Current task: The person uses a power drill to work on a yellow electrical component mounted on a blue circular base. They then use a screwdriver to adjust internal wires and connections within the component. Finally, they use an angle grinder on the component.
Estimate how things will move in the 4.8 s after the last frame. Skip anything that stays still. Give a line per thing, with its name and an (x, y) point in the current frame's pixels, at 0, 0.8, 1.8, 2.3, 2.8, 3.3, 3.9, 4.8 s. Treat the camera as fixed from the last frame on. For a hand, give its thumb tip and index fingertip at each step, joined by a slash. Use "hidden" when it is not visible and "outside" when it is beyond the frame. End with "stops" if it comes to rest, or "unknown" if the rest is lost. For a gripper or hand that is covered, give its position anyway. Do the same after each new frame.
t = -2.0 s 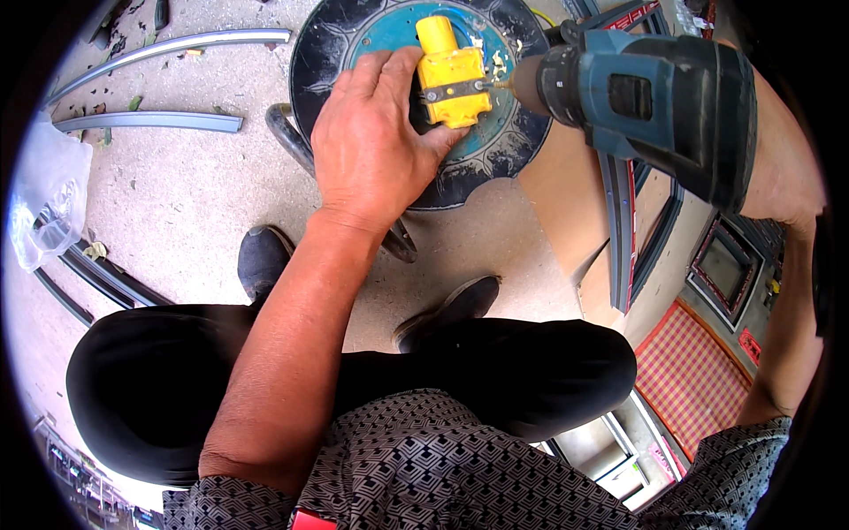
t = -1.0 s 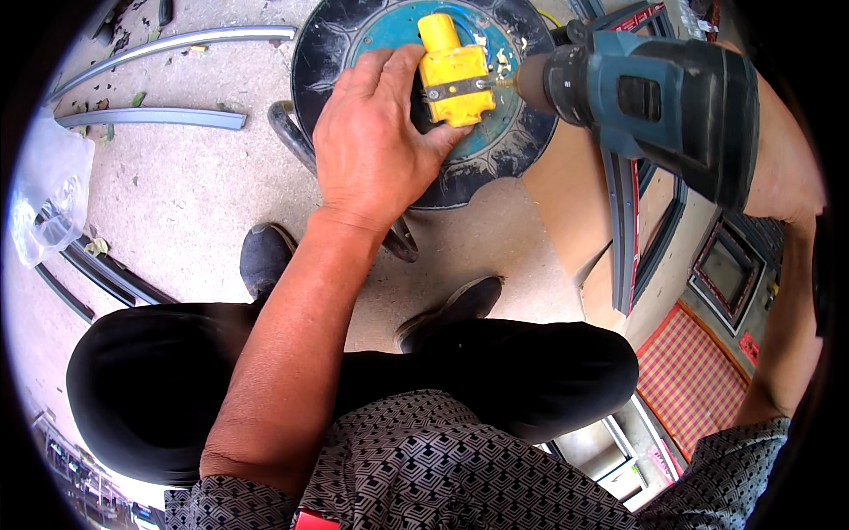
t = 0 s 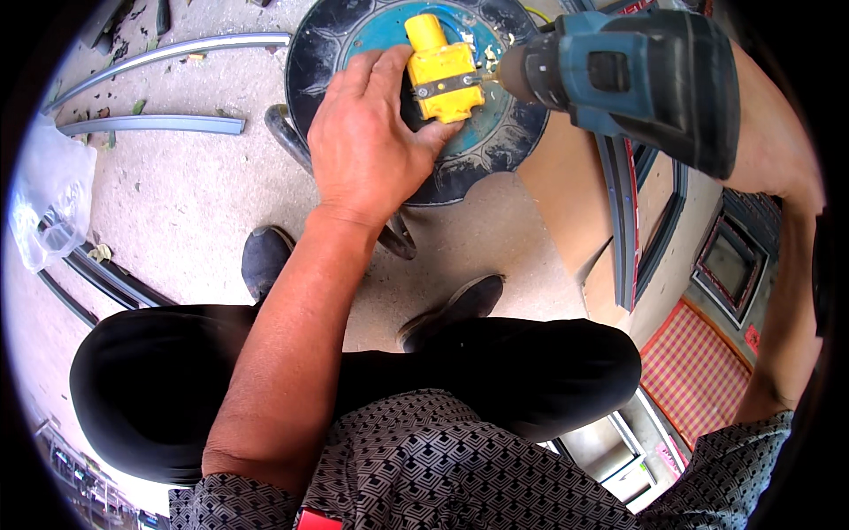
blue cordless drill: hidden (654, 233) (605, 307) (589, 301) (579, 297) (578, 296) (574, 297) (578, 311)
left hand: (445, 123)/(409, 52) (461, 119)/(399, 53) (440, 122)/(380, 55) (449, 121)/(397, 59) (445, 125)/(398, 59) (435, 129)/(398, 55) (452, 127)/(384, 52) (494, 190)/(458, 153)

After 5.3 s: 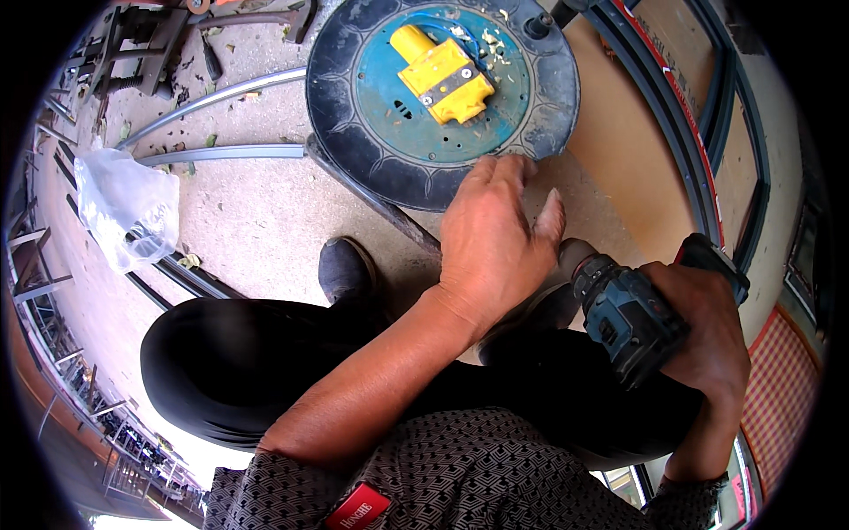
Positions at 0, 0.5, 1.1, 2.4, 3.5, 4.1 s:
blue cordless drill: (634, 315) (634, 308) (631, 307) (614, 315) (617, 285) (612, 277)
right hand: (640, 330)/(649, 298) (638, 323)/(648, 293) (635, 323)/(642, 291) (629, 324)/(644, 301) (638, 303)/(641, 277) (645, 303)/(639, 268)

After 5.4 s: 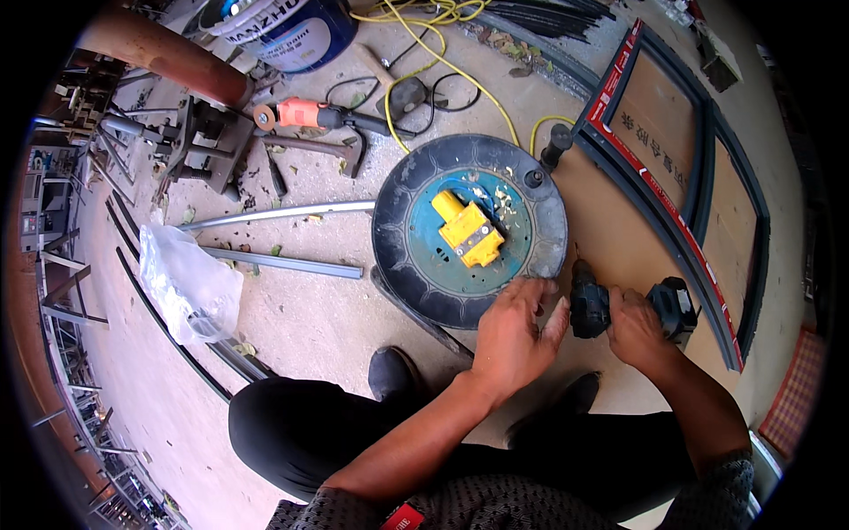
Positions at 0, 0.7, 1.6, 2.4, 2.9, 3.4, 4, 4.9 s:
blue cordless drill: (621, 307) (627, 327) hidden (360, 63) (329, 226) (349, 217) (341, 205) (341, 205)
left hand: (559, 307)/(549, 294) (573, 315)/(562, 297) (572, 259)/(557, 234) (154, 173)/(160, 134) (267, 150)/(224, 144) (381, 188)/(360, 179) (486, 222)/(482, 211) (483, 280)/(485, 248)
right hand: (618, 324)/(616, 299) (588, 350)/(582, 313) (545, 311)/(544, 266) (336, 146)/(328, 101) (330, 227)/(323, 215) (334, 229)/(331, 211) (443, 79)/(451, 77) (539, 129)/(535, 119)

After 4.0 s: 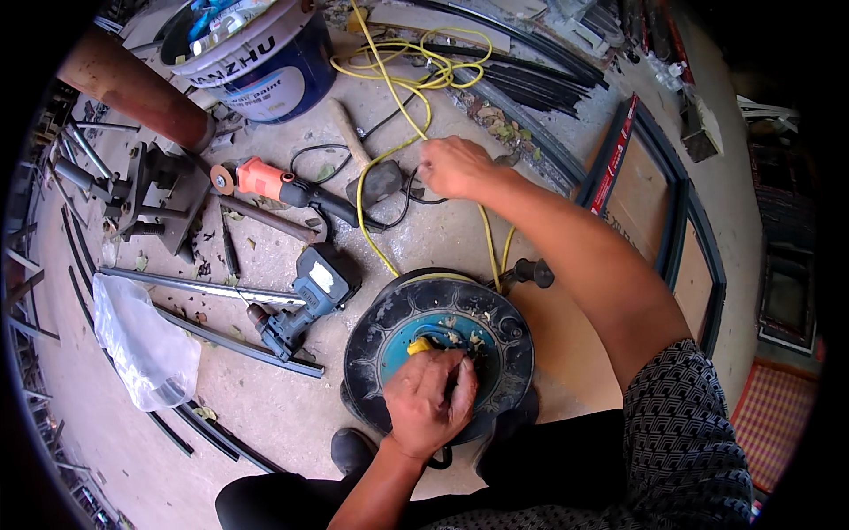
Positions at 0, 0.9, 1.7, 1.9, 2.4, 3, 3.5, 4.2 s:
yellow power cord with orange plug: (509, 238) (518, 222) (526, 212) (523, 215) (552, 274) (614, 273) (694, 260) (524, 415)
left hand: (457, 366)/(455, 361) (447, 401)/(452, 377) (441, 396)/(452, 367) (420, 408)/(425, 375) (406, 418)/(406, 380) (391, 404)/(391, 379) (399, 400)/(392, 376) (496, 440)/(477, 392)
right hand: (424, 171)/(432, 166) (513, 225)/(510, 213) (508, 206)/(513, 190) (501, 204)/(505, 185) (531, 260)/(549, 252) (583, 264)/(593, 254) (704, 214)/(695, 197) (518, 314)/(499, 313)

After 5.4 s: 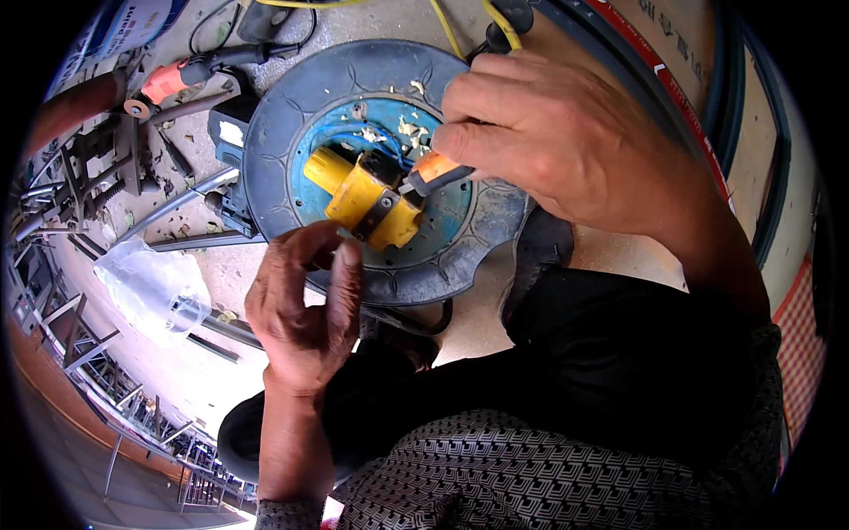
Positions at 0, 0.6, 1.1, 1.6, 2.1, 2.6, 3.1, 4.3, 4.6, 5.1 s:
yellow power cord with orange plug: (434, 171) (410, 150) (409, 152) (407, 156) (419, 155) (419, 157) (416, 158) (427, 155) (410, 160) (427, 100)
left hand: (351, 244)/(333, 227) (271, 221)/(261, 210) (278, 219)/(276, 209) (279, 217)/(280, 205) (283, 219)/(287, 205) (278, 217)/(283, 200) (285, 215)/(286, 203) (282, 215)/(291, 204) (283, 216)/(290, 209) (281, 214)/(288, 215)
right hand: (479, 155)/(468, 144) (456, 142)/(436, 130) (458, 143)/(446, 140) (443, 149)/(419, 134) (456, 143)/(424, 124) (462, 140)/(427, 124) (453, 143)/(420, 125) (466, 144)/(442, 127) (441, 139)/(439, 130) (478, 84)/(436, 63)

